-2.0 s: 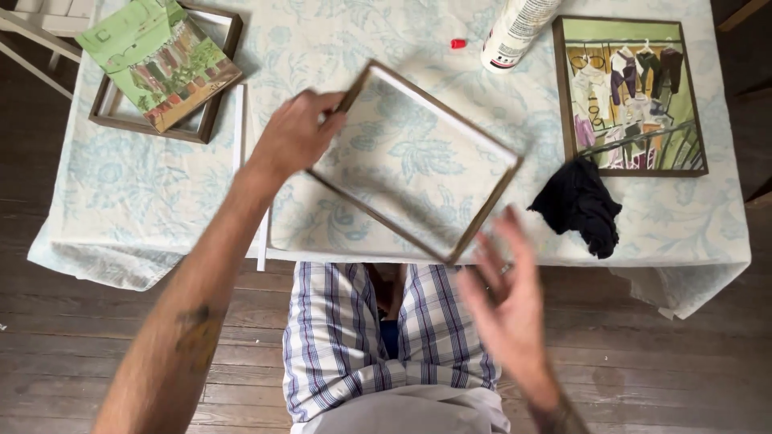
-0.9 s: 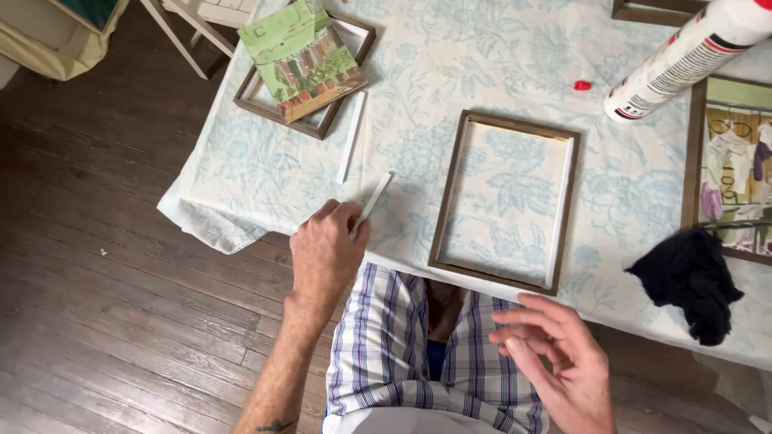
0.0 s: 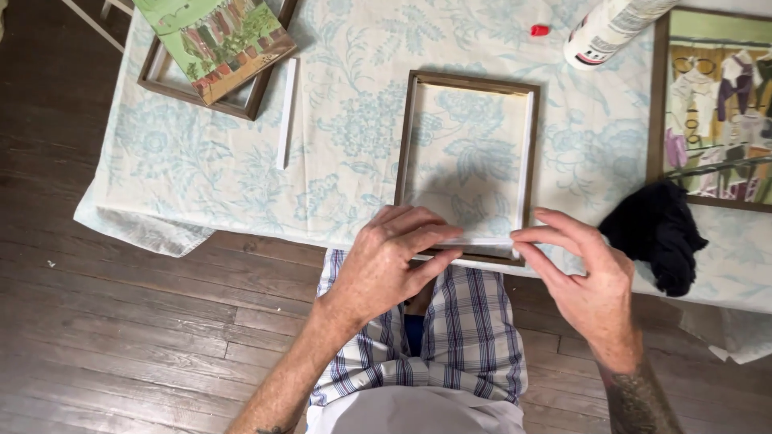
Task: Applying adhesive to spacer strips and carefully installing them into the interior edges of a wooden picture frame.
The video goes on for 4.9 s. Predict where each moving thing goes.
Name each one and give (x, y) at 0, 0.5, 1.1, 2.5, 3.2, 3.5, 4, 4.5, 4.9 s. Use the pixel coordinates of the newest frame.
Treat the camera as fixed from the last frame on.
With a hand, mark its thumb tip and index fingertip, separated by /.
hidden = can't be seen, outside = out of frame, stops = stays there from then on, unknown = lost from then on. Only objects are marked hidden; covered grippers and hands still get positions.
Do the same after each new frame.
white spacer strip: (456, 245) (453, 232) (462, 238) (482, 294) (507, 345) (505, 349) (512, 350) (519, 337) (503, 337)
left hand: (459, 254)/(461, 232) (430, 254)/(434, 204) (428, 255)/(444, 237) (445, 312)/(448, 287) (457, 357)/(460, 354) (455, 356)/(446, 317) (453, 357)/(454, 355) (475, 365)/(473, 340) (477, 349)/(482, 334)
right hand: (514, 251)/(539, 214) (497, 246)/(518, 214) (495, 252)/(507, 212) (560, 294)/(611, 244) (574, 353)/(665, 316) (572, 357)/(667, 319) (571, 359)/(665, 314) (567, 338)/(643, 275) (539, 315)/(572, 227)

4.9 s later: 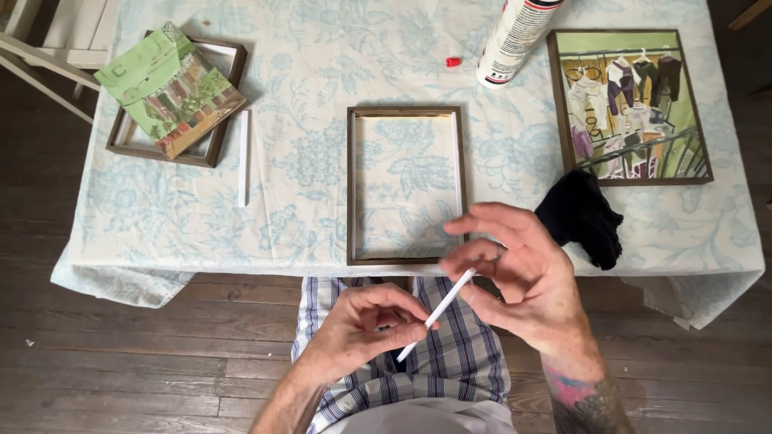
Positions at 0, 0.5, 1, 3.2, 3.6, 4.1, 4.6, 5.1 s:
white spacer strip: (435, 315) (357, 282) (366, 289) (376, 310) (389, 299) (407, 303) (420, 303) (430, 302)
white glue bottle with red nozzle: (521, 30) (521, 30) (640, 63) (624, 323) (614, 318) (628, 328) (641, 338) (572, 320)
left hand: (423, 334)/(428, 321) (355, 301)/(357, 289) (362, 304)/(364, 289) (379, 325)/(369, 303) (379, 309)/(385, 298) (397, 311)/(405, 295) (408, 311)/(416, 289) (418, 313)/(427, 288)
right hand: (463, 290)/(474, 211) (541, 62)/(456, 15) (710, 54)/(647, 3) (679, 268)/(644, 238) (692, 286)/(651, 215) (643, 355)/(555, 187) (733, 291)/(640, 241) (679, 363)/(612, 211)

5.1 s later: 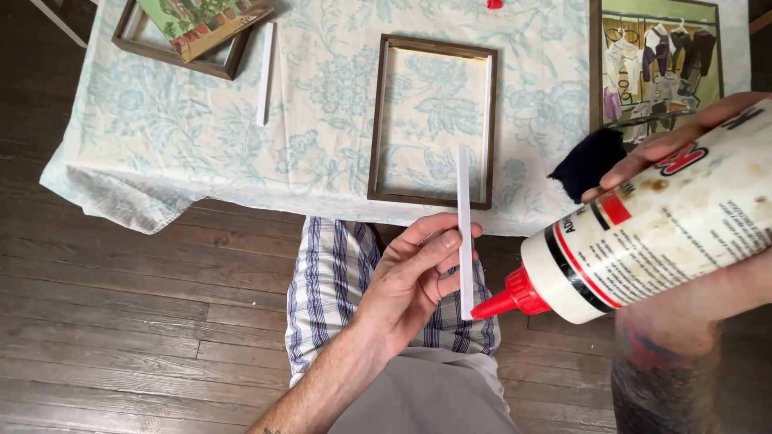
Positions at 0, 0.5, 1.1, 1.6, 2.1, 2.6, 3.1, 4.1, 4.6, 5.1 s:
white spacer strip: (464, 233) (465, 231) (465, 232) (466, 231) (470, 238) (477, 247) (487, 262) (493, 282) (490, 284) (448, 258)
white glue bottle with red nozzle: (663, 221) (661, 208) (664, 212) (667, 212) (678, 204) (694, 184) (710, 167) (717, 144) outside outside
left hand: (452, 242)/(462, 220) (454, 242)/(461, 220) (454, 241)/(461, 220) (455, 240)/(461, 221) (458, 249)/(466, 226) (464, 259)/(472, 234) (474, 272)/(484, 248) (481, 290)/(490, 268) (478, 289)/(489, 268) (437, 260)/(446, 241)
right hand: outside/(697, 131) outside/(718, 109) outside/(702, 131) outside/(710, 134) outside/(726, 104) outside/(752, 61) outside/(760, 73) outside outside outside

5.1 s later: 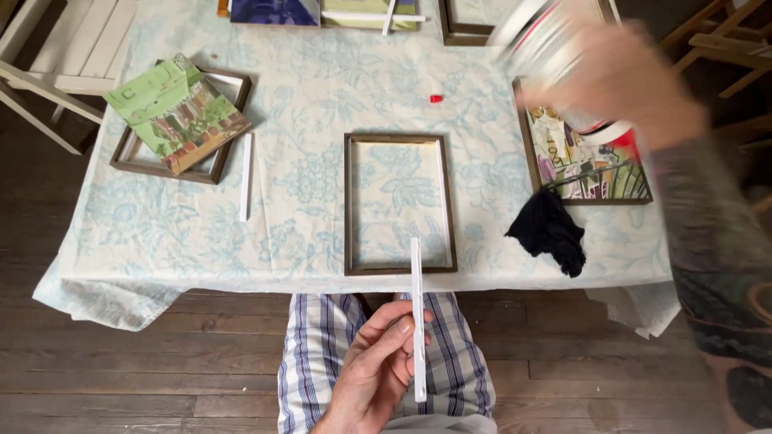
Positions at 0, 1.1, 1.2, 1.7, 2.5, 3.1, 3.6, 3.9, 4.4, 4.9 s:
white spacer strip: (419, 319) (413, 316) (414, 316) (425, 334) (435, 345) stops
white glue bottle with red nozzle: (561, 60) (468, 100) stops
left hand: (408, 323)/(415, 304) (406, 324)/(412, 307) (407, 323)/(413, 310) (417, 342)/(429, 333) (423, 358)/(432, 342) stops
right hand: (561, 78)/(567, 58) (467, 120)/(455, 84) (478, 149)/(477, 128) (464, 314)/(443, 298) (466, 292)/(457, 274) (475, 259)/(464, 249) (473, 263)/(461, 252) (480, 262)/(467, 253) (468, 279)/(458, 274) (475, 312)/(442, 310)

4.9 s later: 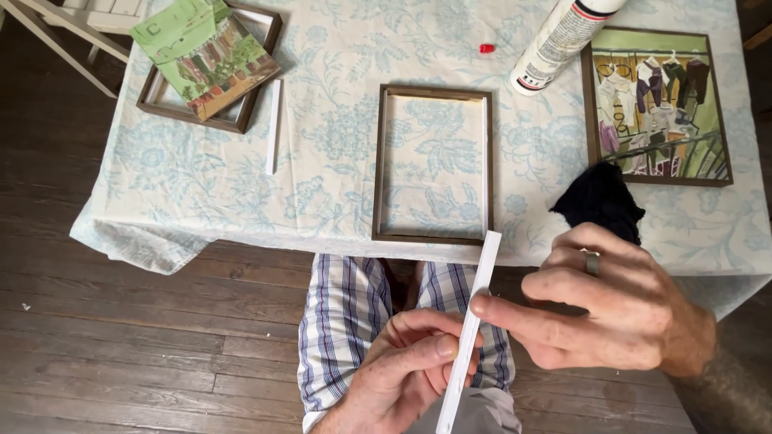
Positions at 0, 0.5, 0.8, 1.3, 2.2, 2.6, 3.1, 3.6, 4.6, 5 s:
white spacer strip: (468, 334) (467, 335) (467, 328) (470, 328) (470, 329) (463, 320) stops
left hand: (453, 346)/(466, 330) (452, 346)/(464, 330) (452, 337)/(467, 320) (454, 338)/(471, 320) (453, 341)/(468, 324) (448, 332)/(465, 316) stops
right hand: (522, 301)/(484, 296) (539, 241)/(529, 226) (520, 287)/(500, 286) (525, 320)/(488, 311) (531, 268)/(511, 250) (521, 342)/(482, 332) (519, 329)/(486, 315) (518, 340)/(486, 325) (515, 318)/(477, 311) (511, 371)/(472, 358)

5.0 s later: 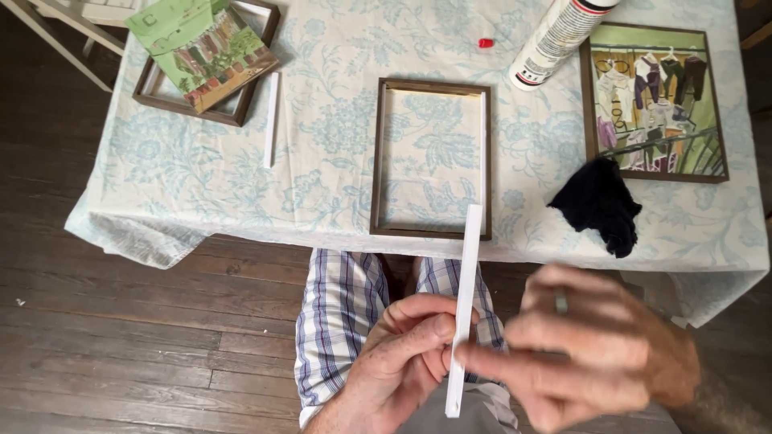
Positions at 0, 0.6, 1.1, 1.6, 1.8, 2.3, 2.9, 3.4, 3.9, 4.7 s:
white spacer strip: (463, 310) (458, 306) (459, 304) (460, 303) (459, 305) (460, 304) (453, 300) stops
left hand: (448, 324)/(464, 305) (444, 318)/(458, 300) (444, 318)/(458, 298) (446, 319)/(458, 299) (447, 319)/(460, 301) (447, 318)/(459, 297) (441, 312)/(450, 294) stops
right hand: (512, 361)/(473, 349) (503, 360)/(466, 350) (504, 365)/(475, 365) (515, 357)/(473, 352) (518, 326)/(468, 327) (507, 384)/(467, 368) (494, 403)/(459, 392) (486, 392)/(457, 386) (493, 410)/(467, 387) (496, 430)/(463, 411)

